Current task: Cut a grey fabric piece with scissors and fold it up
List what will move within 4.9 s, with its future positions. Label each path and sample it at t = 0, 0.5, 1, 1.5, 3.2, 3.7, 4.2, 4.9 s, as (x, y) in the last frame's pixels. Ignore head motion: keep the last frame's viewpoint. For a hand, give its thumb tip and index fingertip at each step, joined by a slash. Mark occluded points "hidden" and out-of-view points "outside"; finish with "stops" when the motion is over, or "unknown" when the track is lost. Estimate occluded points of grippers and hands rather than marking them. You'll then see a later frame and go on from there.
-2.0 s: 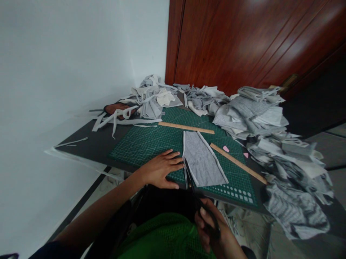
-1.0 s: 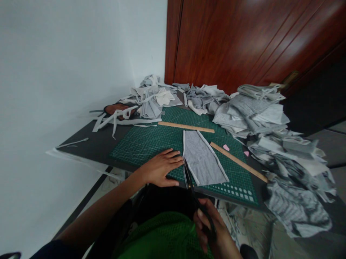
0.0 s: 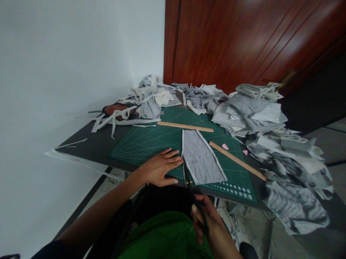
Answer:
black scissors: (192, 195) (193, 196) (192, 196) (192, 196) (219, 206) hidden hidden (198, 210)
grey fabric piece with white edges: (202, 159) (202, 159) (202, 159) (201, 159) (201, 164) (197, 168) stops
left hand: (177, 183)/(184, 163) (177, 181)/(185, 164) (176, 179)/(185, 164) (177, 180)/(185, 164) (175, 204)/(185, 171) (171, 196)/(179, 171) (170, 190)/(177, 172) (173, 188)/(176, 171)
right hand: (192, 203)/(192, 200) (192, 205)/(192, 200) (191, 205)/(190, 203) (192, 208)/(190, 202) (226, 220)/(222, 220) unknown

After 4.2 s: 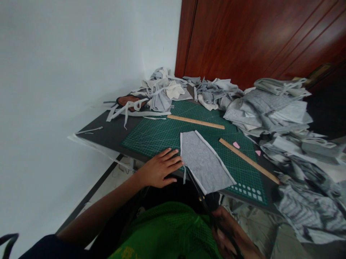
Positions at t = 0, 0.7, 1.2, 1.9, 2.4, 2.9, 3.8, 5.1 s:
black scissors: hidden (203, 202) (198, 195) (197, 194) (197, 194) (197, 195) (217, 194) hidden
left hand: (176, 181)/(184, 165) (179, 179)/(183, 163) (180, 179)/(183, 163) (180, 179)/(183, 163) (180, 180)/(183, 162) (180, 179)/(183, 163) (186, 165)/(183, 159) (186, 166)/(188, 161)

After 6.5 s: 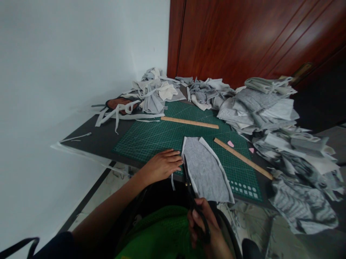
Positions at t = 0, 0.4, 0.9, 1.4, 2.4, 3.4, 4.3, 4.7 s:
right hand: (193, 209)/(192, 208) (189, 208)/(188, 206) (186, 207)/(186, 205) (187, 210)/(186, 206) (186, 211)/(185, 206) (193, 211)/(189, 210) (197, 211)/(194, 211) (196, 212)/(196, 211)

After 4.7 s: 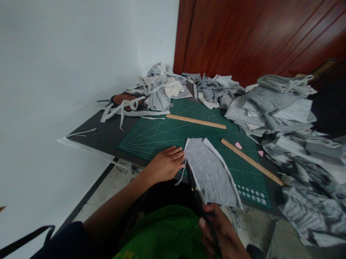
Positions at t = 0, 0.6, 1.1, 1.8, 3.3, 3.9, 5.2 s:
black scissors: (197, 199) (198, 195) (196, 190) (195, 191) (223, 187) (241, 194) (211, 199)
left hand: (184, 166)/(186, 160) (184, 166)/(186, 160) (184, 166)/(187, 160) (184, 166)/(186, 160) (196, 159)/(186, 158) (198, 166)/(201, 153) (187, 166)/(189, 158)
right hand: (201, 215)/(200, 213) (203, 208)/(202, 209) (198, 202)/(198, 201) (196, 203)/(195, 202) (234, 200)/(227, 198) (252, 210)/(249, 213) (224, 216)/(219, 215)

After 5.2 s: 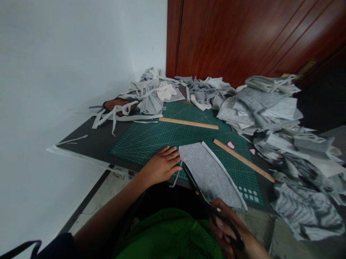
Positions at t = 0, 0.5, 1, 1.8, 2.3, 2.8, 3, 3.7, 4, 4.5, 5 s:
black scissors: (204, 201) (202, 196) (198, 194) (198, 196) (198, 195) (198, 196) (198, 196) (198, 197) (198, 197) (200, 195) (197, 192)
right hand: (216, 218)/(212, 217) (211, 209)/(209, 208) (204, 206)/(203, 204) (202, 209)/(202, 206) (202, 208)/(202, 205) (202, 209)/(201, 205) (202, 209)/(201, 206) (204, 209)/(203, 206) (204, 208)/(202, 206) (207, 206)/(205, 206) (207, 201)/(203, 201)

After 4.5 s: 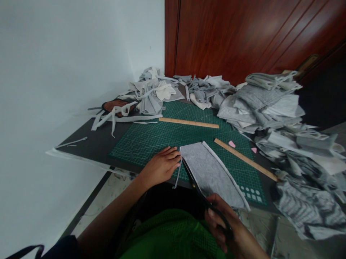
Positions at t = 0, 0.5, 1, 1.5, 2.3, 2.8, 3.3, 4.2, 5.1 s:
left hand: (179, 165)/(184, 160) (179, 165)/(184, 160) (179, 165)/(183, 159) (179, 163)/(184, 151) (178, 163)/(182, 157) (177, 165)/(185, 158) (177, 164)/(184, 160) stops

